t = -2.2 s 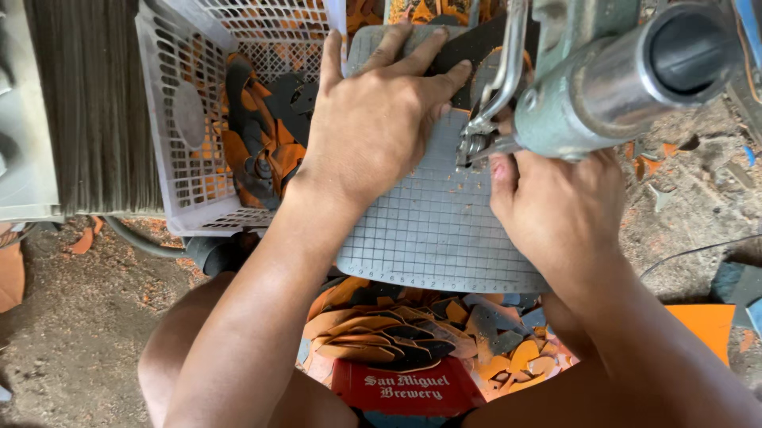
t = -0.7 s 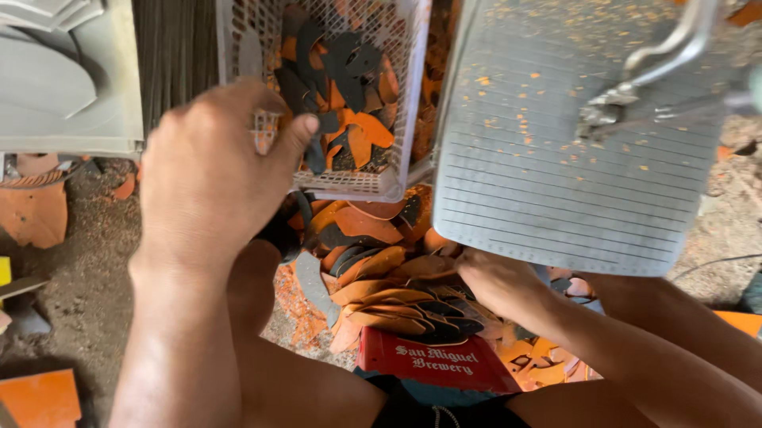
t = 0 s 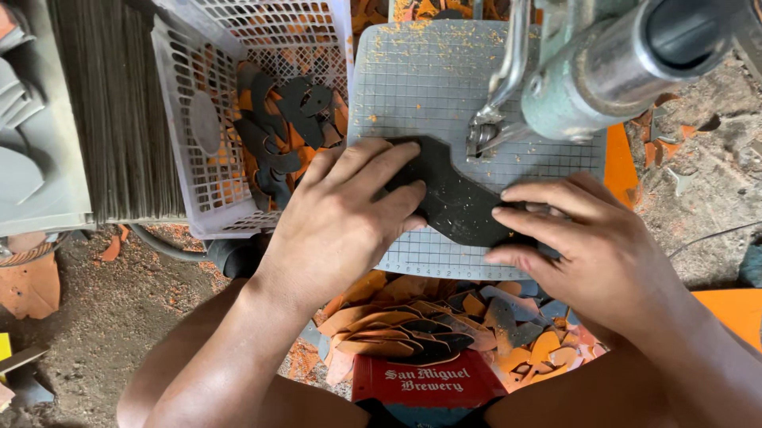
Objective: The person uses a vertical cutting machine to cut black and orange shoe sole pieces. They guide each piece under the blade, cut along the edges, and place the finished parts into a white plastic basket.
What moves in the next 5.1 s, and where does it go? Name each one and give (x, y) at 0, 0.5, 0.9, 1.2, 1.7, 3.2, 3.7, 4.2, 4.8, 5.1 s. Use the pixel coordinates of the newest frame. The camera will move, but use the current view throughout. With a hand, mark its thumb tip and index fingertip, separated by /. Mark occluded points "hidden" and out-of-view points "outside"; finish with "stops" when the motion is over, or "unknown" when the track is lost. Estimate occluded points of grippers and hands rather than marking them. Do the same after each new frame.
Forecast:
black sole piece: (458, 204) (460, 192) (459, 189) (458, 184) (467, 181) (460, 181) (462, 161) (455, 149) (449, 135) (446, 129)
left hand: (417, 233)/(413, 191) (419, 215)/(406, 188) (423, 214)/(406, 190) (436, 219)/(408, 198) (452, 219)/(425, 181) (429, 259)/(426, 212) (456, 258)/(439, 215) (478, 246)/(454, 211) (490, 231)/(457, 199) (454, 246)/(430, 169)
right hand: (503, 263)/(502, 217) (506, 231)/(503, 205) (520, 216)/(507, 197) (536, 194)/(523, 183) (525, 169)/(552, 133) (484, 212)/(505, 174) (490, 192)/(499, 158) (495, 177)/(492, 150) (495, 181)/(498, 156) (469, 232)/(498, 192)

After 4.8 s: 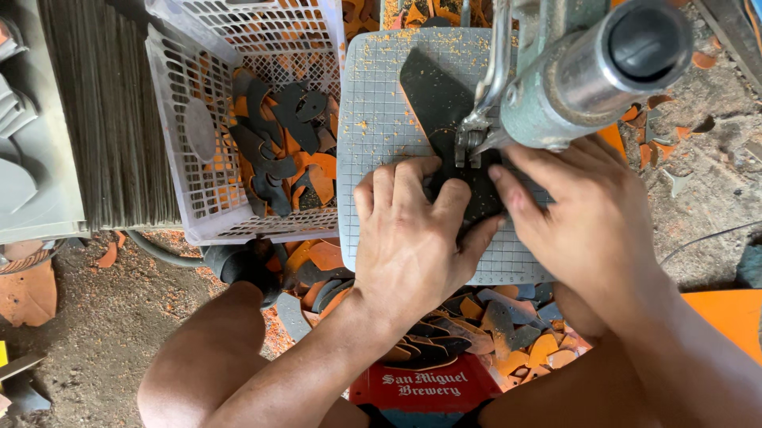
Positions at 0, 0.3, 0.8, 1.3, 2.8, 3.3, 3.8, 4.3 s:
black sole piece: (452, 133) (450, 127) (444, 126) (442, 119) (431, 102) (426, 96) (389, 38) (247, 156)
left hand: (494, 226)/(462, 195) (459, 241)/(434, 166) (446, 223)/(434, 163) (447, 213)/(433, 156) (427, 188)/(433, 141) (425, 186)/(431, 139) (355, 97)/(312, 44) (186, 165)/(144, 151)
right hand: (498, 177)/(501, 153) (473, 228)/(501, 189) (482, 217)/(503, 178) (499, 199)/(502, 168) (488, 163)/(509, 111) (504, 139)/(505, 111) (594, 54)/(588, 14) (467, 226)/(455, 202)

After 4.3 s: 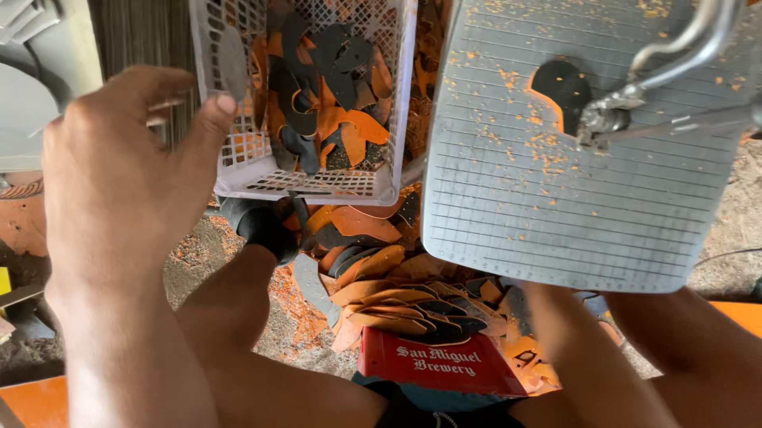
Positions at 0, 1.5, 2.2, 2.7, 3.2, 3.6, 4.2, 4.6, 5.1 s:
black sole piece: hidden (522, 197) (517, 165) (524, 166) (527, 160) (533, 158) (531, 152) stops
left hand: (224, 103)/(176, 80) (467, 224)/(460, 163) (473, 186)/(459, 121) (479, 192)/(455, 130) (498, 201)/(463, 155) (512, 198)/(483, 163) (534, 193)/(498, 165) (464, 229)/(478, 167) (488, 235)/(480, 185)
right hand: (494, 206)/(486, 179) (572, 242)/(576, 209) (581, 209)/(574, 187) (593, 199)/(586, 180) (605, 176)/(625, 138) (608, 132)/(640, 99) (655, 88)/(689, 59) (554, 191)/(586, 156) (560, 157)/(573, 130)

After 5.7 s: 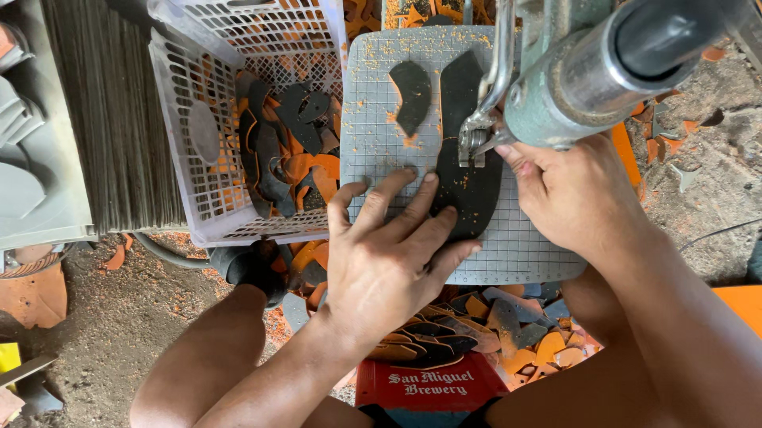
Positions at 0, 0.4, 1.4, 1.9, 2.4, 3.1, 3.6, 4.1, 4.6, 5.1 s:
black sole piece: (464, 155) (463, 140) (459, 136) (456, 130) (449, 122) (442, 114) (435, 108) (428, 100) (425, 62) (260, 89)
left hand: (474, 247)/(446, 214) (492, 235)/(458, 207) (432, 209)/(432, 153) (432, 205)/(432, 147) (434, 201)/(427, 145) (428, 199)/(424, 148) (424, 192)/(424, 144) (417, 189)/(427, 145) (416, 183)/(429, 138) (280, 116)/(224, 75)
right hand: (521, 159)/(501, 149) (514, 148)/(501, 142) (478, 230)/(501, 197) (482, 218)/(503, 185) (495, 202)/(507, 167) (511, 176)/(508, 155) (500, 166)/(516, 144) (493, 154)/(512, 108) (534, 111)/(532, 95) (610, 79)/(612, 38)

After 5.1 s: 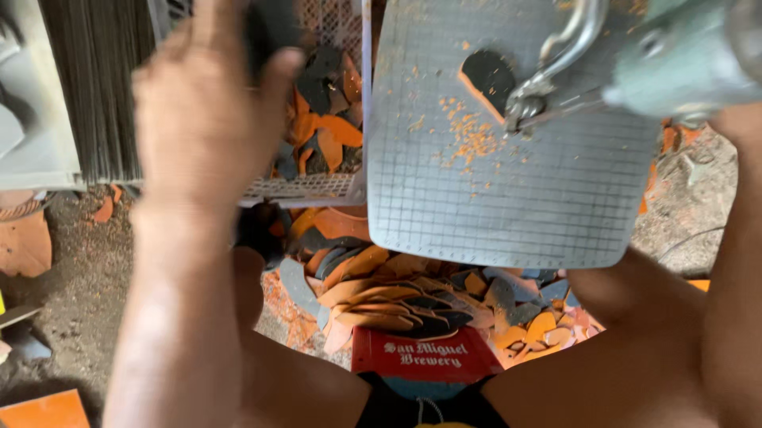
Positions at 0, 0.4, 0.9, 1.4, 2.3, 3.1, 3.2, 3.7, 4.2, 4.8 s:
orange sole piece: hidden hidden hidden (523, 200) (510, 164) (499, 156) (499, 155) (500, 145) (489, 135) (492, 133)
left hand: (292, 64)/(231, 8) (211, 133)/(168, 106) (256, 125)/(218, 98) (443, 221)/(436, 168) (463, 213)/(460, 171) (446, 192)/(447, 147) (441, 185)/(446, 142) (432, 147)/(427, 93) (431, 106)/(414, 55) (465, 187)/(449, 140)
right hand: (656, 54)/(669, 5) (444, 236)/(433, 212) (421, 260)/(422, 251) (607, 201)/(589, 184) (572, 175)/(568, 132) (557, 185)/(565, 140) (550, 186)/(560, 139) (517, 197)/(554, 154) (498, 191)/(546, 159) (567, 196)/(554, 167)

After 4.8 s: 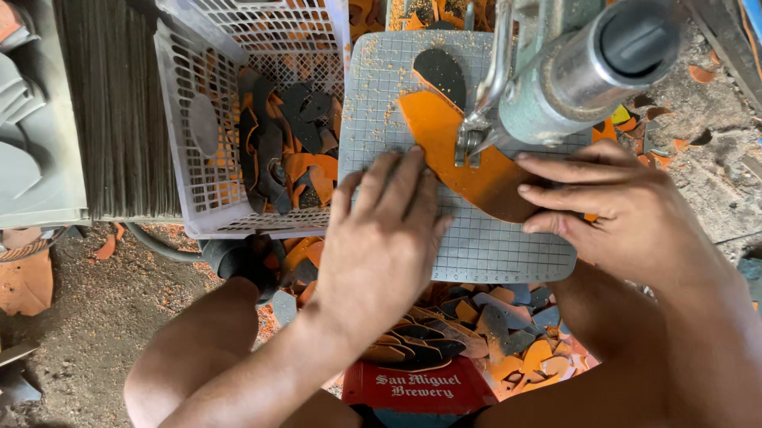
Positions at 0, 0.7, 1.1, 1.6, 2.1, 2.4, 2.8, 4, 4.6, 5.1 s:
orange sole piece: (467, 166) (467, 155) (472, 150) (475, 146) (478, 137) (477, 133) (473, 126) (479, 114) (484, 101) (488, 88)
left hand: (444, 215)/(427, 173) (459, 210)/(429, 146) (447, 187)/(430, 128) (443, 170)/(436, 107) (443, 153)/(447, 96) (446, 142)/(449, 82) (475, 214)/(432, 166) (454, 183)/(443, 127) (454, 167)/(447, 105) (449, 146)/(458, 100)
right hand: (541, 221)/(526, 195) (484, 249)/(501, 207) (467, 244)/(489, 206) (449, 230)/(476, 198) (439, 220)/(473, 189) (432, 215)/(471, 179) (504, 195)/(505, 144) (494, 183)/(500, 145) (498, 173)/(501, 134) (499, 165)/(501, 119)

